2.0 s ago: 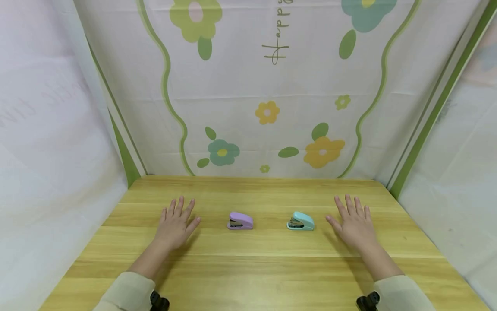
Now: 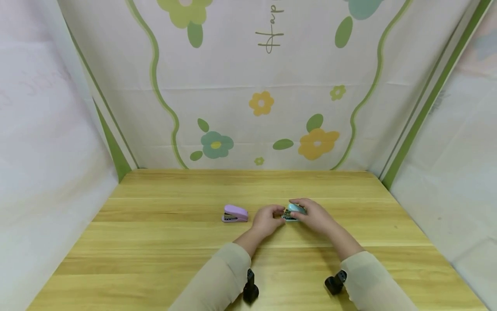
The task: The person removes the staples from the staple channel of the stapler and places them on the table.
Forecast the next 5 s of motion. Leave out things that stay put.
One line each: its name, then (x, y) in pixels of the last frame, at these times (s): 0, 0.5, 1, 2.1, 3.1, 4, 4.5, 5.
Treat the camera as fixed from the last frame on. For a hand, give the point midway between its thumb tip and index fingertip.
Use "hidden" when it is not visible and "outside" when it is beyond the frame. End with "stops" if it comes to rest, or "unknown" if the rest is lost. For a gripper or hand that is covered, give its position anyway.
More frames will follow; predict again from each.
mint green stapler: (294, 213) (293, 212) (296, 213) (301, 214) (305, 213) (304, 214) (304, 212) (312, 207)
right hand: (291, 208) (290, 208) (297, 204) (312, 202) (324, 207) (318, 201) (298, 214) (295, 217)

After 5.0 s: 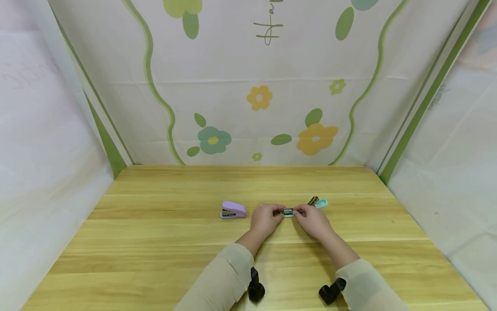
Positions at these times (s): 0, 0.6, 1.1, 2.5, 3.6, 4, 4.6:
mint green stapler: (311, 203) (312, 203) (312, 203) (304, 210) stops
silver strip of staples: (289, 210) (289, 210) (289, 209) (312, 224) (315, 229) stops
left hand: (286, 213) (286, 213) (286, 213) (286, 213) (285, 213) (283, 211) (262, 217)
right hand: (294, 213) (293, 212) (291, 210) (314, 225) (318, 231) (319, 222) (292, 207)

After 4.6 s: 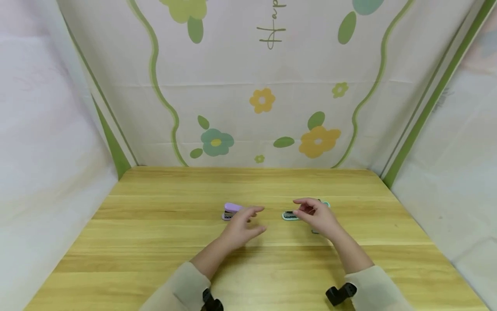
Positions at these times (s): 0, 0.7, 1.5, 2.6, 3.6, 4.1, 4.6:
purple stapler: (232, 211) (232, 211) (231, 210) (239, 212) (246, 212) stops
left hand: (264, 219) (221, 208) (226, 216) stops
right hand: (294, 210) (250, 206) (224, 208) (242, 201) (260, 206) (263, 203) (252, 203)

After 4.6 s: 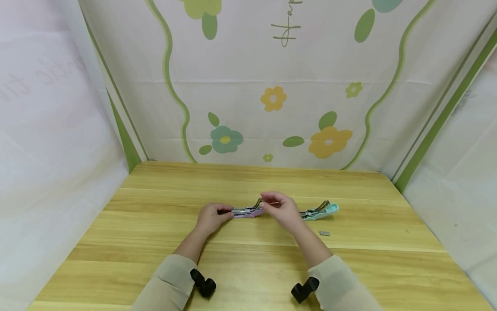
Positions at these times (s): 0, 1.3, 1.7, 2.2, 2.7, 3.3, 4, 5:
purple stapler: (252, 211) (259, 205) (260, 205) (259, 205) (259, 205) (260, 203) (253, 210) (253, 210)
silver strip of staples: (239, 211) (237, 210) (236, 211) (236, 210) (236, 210) (241, 210) (251, 226) (253, 233)
right hand: (261, 202) (237, 216) (237, 216) (238, 213) (237, 211) (240, 210) (252, 229) (255, 237)

